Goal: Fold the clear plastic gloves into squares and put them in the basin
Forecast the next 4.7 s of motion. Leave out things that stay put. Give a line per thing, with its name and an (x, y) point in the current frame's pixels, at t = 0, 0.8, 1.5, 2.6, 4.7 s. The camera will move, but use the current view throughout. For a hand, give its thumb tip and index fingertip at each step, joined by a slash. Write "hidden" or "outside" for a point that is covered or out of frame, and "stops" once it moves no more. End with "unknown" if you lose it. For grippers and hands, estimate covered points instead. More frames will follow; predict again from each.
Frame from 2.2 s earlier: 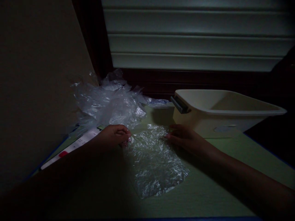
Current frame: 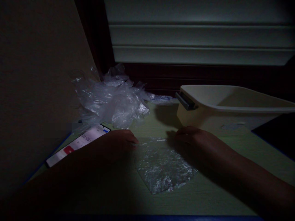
clear plastic glove: (162, 164) (159, 162) (171, 154) (164, 165) (163, 156)
left hand: (133, 146)/(137, 149) (128, 145)/(135, 151) (134, 153)/(135, 154) (134, 149)/(133, 155) (138, 149)/(136, 146)
right hand: (182, 144)/(171, 144) (187, 153)/(171, 146) (102, 215)/(85, 216) (177, 143)/(175, 144) (176, 143)/(176, 139)

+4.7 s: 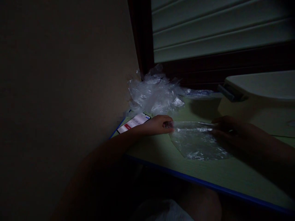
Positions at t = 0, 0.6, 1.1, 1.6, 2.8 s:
left hand: (173, 131)/(171, 129) (171, 130)/(172, 129) (172, 131)/(171, 127) (170, 129)/(170, 127) (168, 127)/(171, 131)
right hand: (213, 131)/(214, 128) (213, 134)/(214, 134) (213, 134)/(215, 135) (213, 132)/(213, 134) (218, 136)/(214, 138)

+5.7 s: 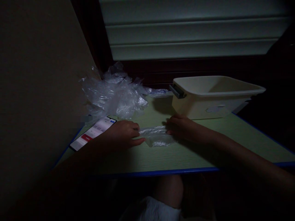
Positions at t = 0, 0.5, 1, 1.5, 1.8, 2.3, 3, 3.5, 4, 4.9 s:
left hand: (143, 139)/(137, 139) (146, 136)/(145, 127) (145, 135)/(143, 127) (140, 132)/(141, 131) (139, 132)/(141, 133) (140, 134)/(141, 136) (137, 146)/(148, 136) (139, 149)/(146, 137) stops
right hand: (168, 132)/(166, 128) (166, 128)/(166, 126) (168, 130)/(165, 122) (168, 129)/(169, 127) (173, 129)/(167, 124) (157, 156)/(150, 134) (157, 161)/(151, 133) (140, 150)/(144, 127) (148, 152)/(152, 130) (144, 153)/(147, 132)

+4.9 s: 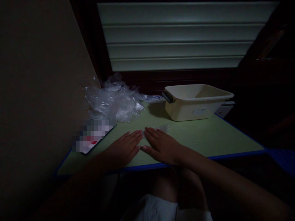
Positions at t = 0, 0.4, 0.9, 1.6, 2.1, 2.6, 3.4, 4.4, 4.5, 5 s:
left hand: (139, 148)/(143, 137) (139, 148)/(144, 138) (139, 147)/(142, 137) (140, 143)/(147, 142) (147, 141)/(148, 141) (147, 140)/(148, 141) (146, 137)/(143, 142) (150, 143)/(152, 143) (150, 142)/(153, 142) (146, 141)/(152, 140)
right hand: (143, 150)/(144, 133) (148, 149)/(148, 132) (163, 140)/(167, 125) (157, 140)/(151, 139) (157, 139)/(151, 137) (155, 141)/(153, 141) (154, 139)/(156, 137) (155, 142)/(155, 144) (155, 141)/(154, 143) (159, 140)/(153, 141)

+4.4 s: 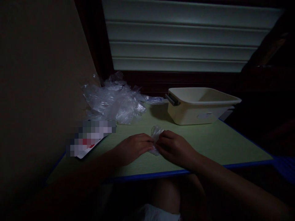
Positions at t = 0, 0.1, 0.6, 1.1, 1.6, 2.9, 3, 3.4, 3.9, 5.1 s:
clear plastic glove: (156, 140) (156, 140) (154, 139) (153, 138) (155, 136) (147, 141) (147, 141) (148, 141) (148, 140) (147, 133)
left hand: (153, 148)/(154, 149) (152, 147)/(155, 147) (148, 146)/(154, 145) (146, 143)/(152, 140) (147, 143)/(152, 140) (144, 138)/(147, 130) (145, 139)/(147, 130) (146, 137)/(140, 142) (146, 135)/(144, 134) (148, 137)/(147, 133)
right hand: (158, 147)/(157, 149) (158, 146)/(156, 148) (162, 146)/(156, 146) (164, 153)/(155, 141) (160, 144)/(157, 146) (161, 144)/(153, 137) (160, 146)/(151, 138) (155, 152)/(151, 150) (155, 141)/(153, 135) (149, 131)/(150, 133)

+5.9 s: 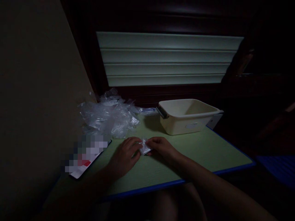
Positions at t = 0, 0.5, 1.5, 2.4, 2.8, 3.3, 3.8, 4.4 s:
clear plastic glove: (145, 147) (144, 144) (169, 111) hidden hidden hidden hidden hidden
left hand: (139, 151)/(143, 148) (142, 141)/(139, 141) (160, 118)/(160, 115) (163, 121)/(163, 116) (163, 121)/(163, 116) (155, 126)/(158, 125) (122, 137)/(124, 140) (127, 139)/(125, 139)

